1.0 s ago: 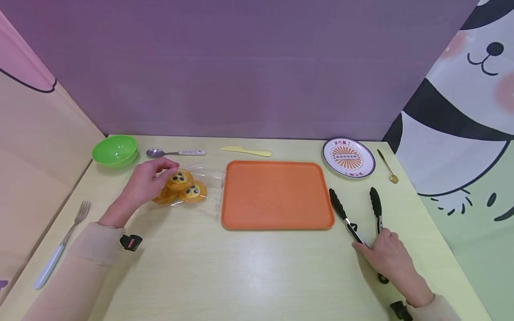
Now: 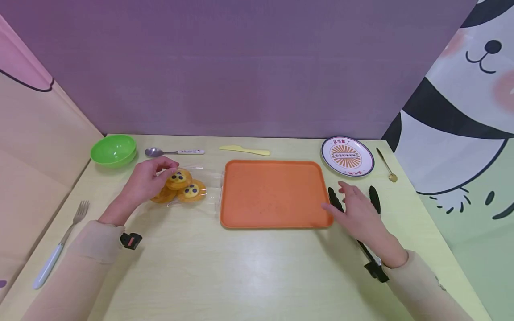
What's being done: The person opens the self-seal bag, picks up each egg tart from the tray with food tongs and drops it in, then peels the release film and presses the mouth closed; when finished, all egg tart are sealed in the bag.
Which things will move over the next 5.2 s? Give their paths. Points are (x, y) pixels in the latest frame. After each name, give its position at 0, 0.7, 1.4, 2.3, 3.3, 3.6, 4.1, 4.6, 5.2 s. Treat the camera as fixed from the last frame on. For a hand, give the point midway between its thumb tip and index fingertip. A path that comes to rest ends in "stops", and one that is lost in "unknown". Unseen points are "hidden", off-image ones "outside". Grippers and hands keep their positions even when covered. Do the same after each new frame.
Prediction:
left hand: (171, 168) (171, 170) (171, 169) (172, 171) (201, 163) (205, 165) (199, 168) (202, 170) (187, 161)
right hand: (321, 193) (227, 211) (193, 204) stops

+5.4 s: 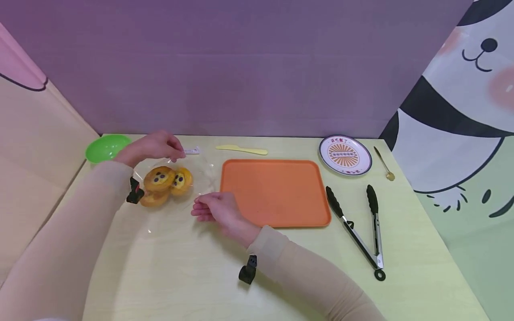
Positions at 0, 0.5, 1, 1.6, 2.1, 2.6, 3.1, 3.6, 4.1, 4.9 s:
clear self-seal bag of egg tarts: (172, 182) (174, 178) (177, 173) (176, 167) (173, 163) (180, 170) stops
left hand: (178, 156) (165, 149) (148, 150) (135, 151) (129, 151) (135, 161) (134, 161) (133, 157) (132, 156) (129, 150)
right hand: (190, 199) (205, 178) (212, 160) (200, 145) (199, 139) (200, 145) (200, 144) (203, 143) (207, 146) (208, 146)

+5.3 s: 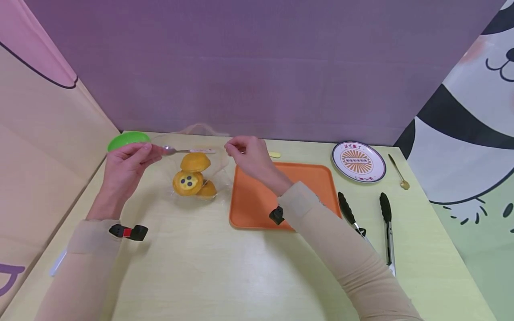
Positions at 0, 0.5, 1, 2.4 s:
clear self-seal bag of egg tarts: (194, 169) (195, 169) (193, 171) (187, 178)
right hand: (220, 148) (224, 148) (213, 150) (150, 147)

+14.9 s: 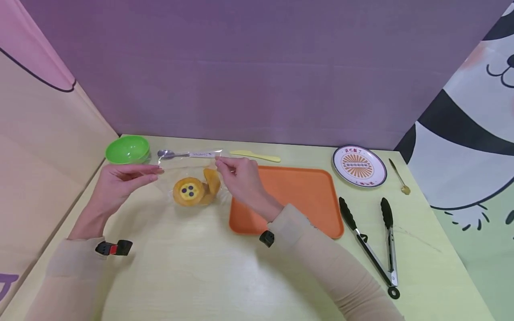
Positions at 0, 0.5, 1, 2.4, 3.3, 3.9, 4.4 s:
left hand: (151, 175) (145, 162) (147, 151) (143, 149) (146, 150) (148, 150) (151, 151)
right hand: (208, 161) (217, 157) (221, 155) (223, 151) (228, 153) (198, 153) (165, 163)

